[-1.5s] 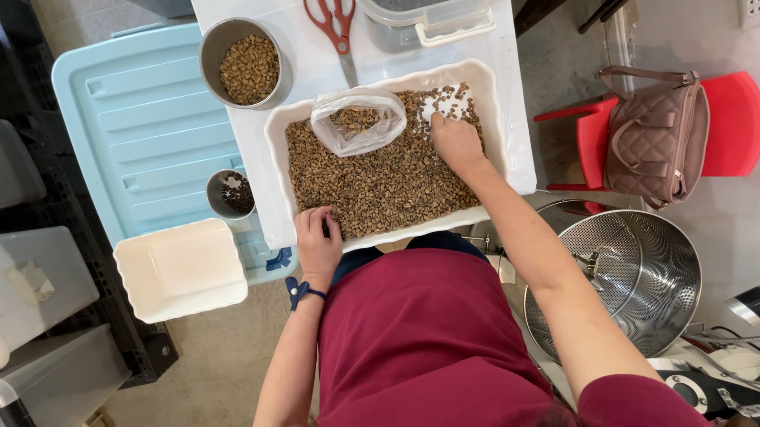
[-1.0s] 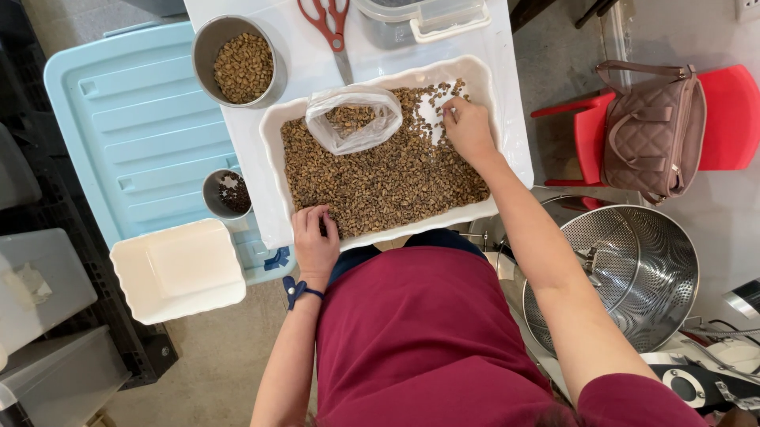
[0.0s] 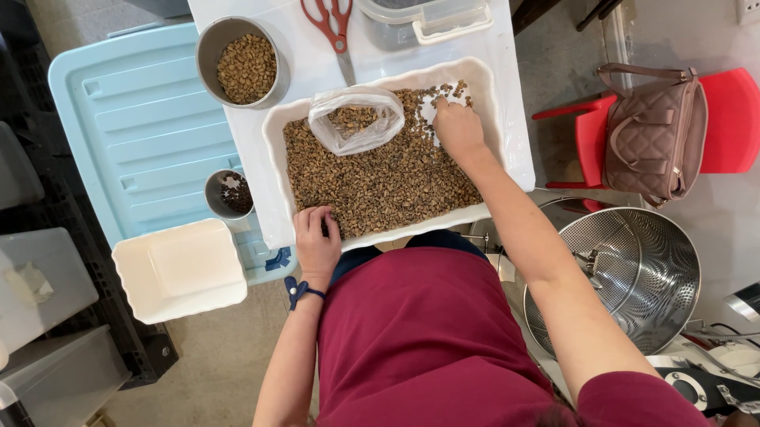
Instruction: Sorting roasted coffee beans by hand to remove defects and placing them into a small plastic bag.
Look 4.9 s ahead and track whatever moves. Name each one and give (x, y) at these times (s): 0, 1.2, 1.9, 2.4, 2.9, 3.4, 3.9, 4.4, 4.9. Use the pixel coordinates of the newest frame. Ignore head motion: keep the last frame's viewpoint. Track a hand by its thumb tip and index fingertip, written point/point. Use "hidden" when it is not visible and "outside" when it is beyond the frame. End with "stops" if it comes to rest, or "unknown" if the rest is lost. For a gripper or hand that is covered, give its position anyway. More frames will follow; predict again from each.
right hand: (441, 115)/(444, 111) (445, 120)/(441, 120) (449, 115)/(446, 117) (426, 119)/(418, 118) (424, 117)/(426, 114) (452, 141)/(440, 149) (433, 163)/(425, 160) (431, 163)/(426, 163) (429, 164)/(422, 166)

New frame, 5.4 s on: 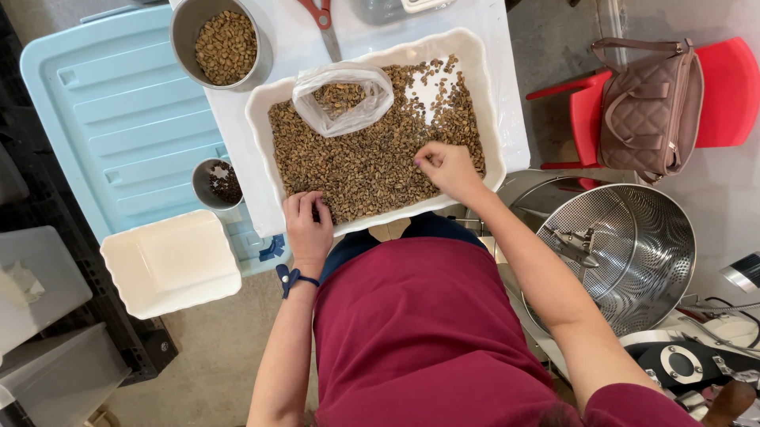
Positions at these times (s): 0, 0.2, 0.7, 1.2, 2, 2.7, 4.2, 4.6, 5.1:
right hand: (421, 161)/(415, 159) (414, 174)/(408, 170) (410, 170)/(409, 168) (422, 165)/(417, 176) (375, 200)/(365, 197) (361, 198)/(359, 197) (365, 192)/(365, 201) (352, 205)/(347, 207) (352, 203)/(353, 201)

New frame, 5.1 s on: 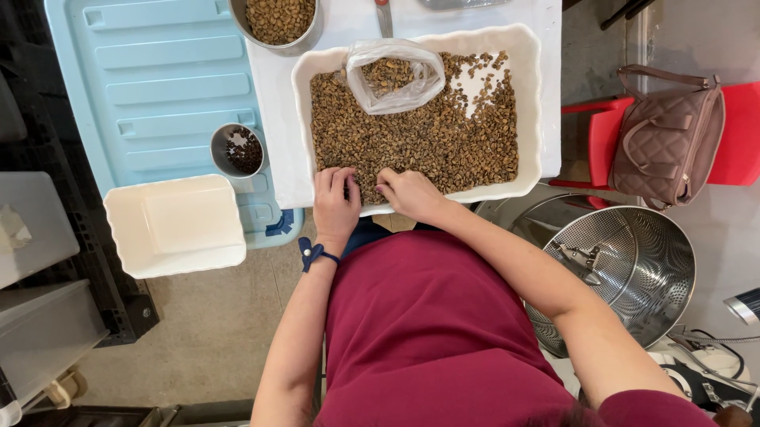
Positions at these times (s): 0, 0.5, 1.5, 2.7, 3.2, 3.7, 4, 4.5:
left hand: (347, 177)/(353, 174) (346, 177)/(353, 174) (346, 181)/(350, 175) (362, 169)/(338, 142) (380, 152)/(361, 138) (369, 154)/(370, 140) (363, 170)/(366, 152) (370, 177)/(374, 169)
right hand: (381, 186)/(382, 184) (420, 157)/(412, 168) outside (419, 177)/(410, 162) (459, 146)/(451, 125) (426, 153)/(421, 151) (417, 155)/(416, 151) (426, 136)/(418, 130)

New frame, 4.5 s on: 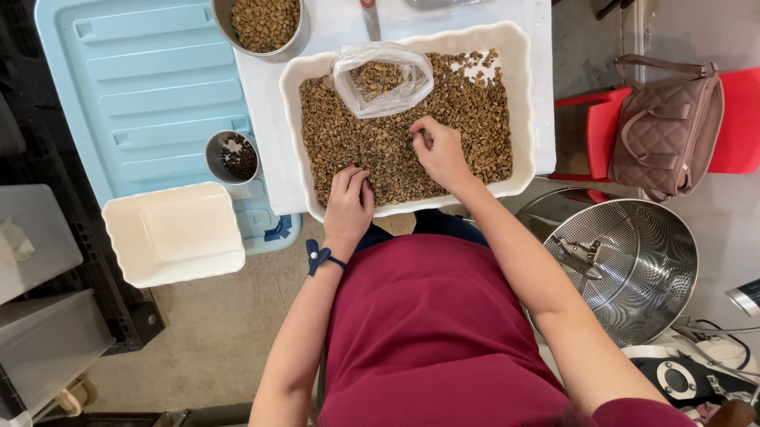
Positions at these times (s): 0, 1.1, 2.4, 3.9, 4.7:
right hand: (419, 138)/(410, 133) (421, 144)/(412, 151) (469, 150)/(459, 146) (428, 170)/(425, 169) (417, 167)/(408, 162)

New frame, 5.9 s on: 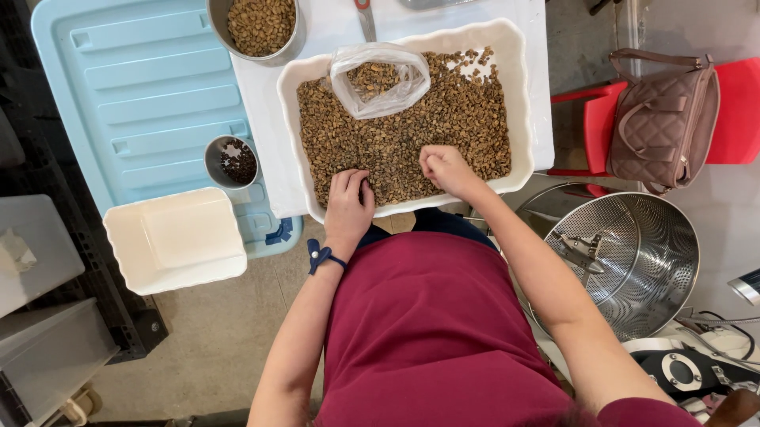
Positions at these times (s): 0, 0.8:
right hand: (429, 164)/(423, 172) (403, 180)/(403, 178)

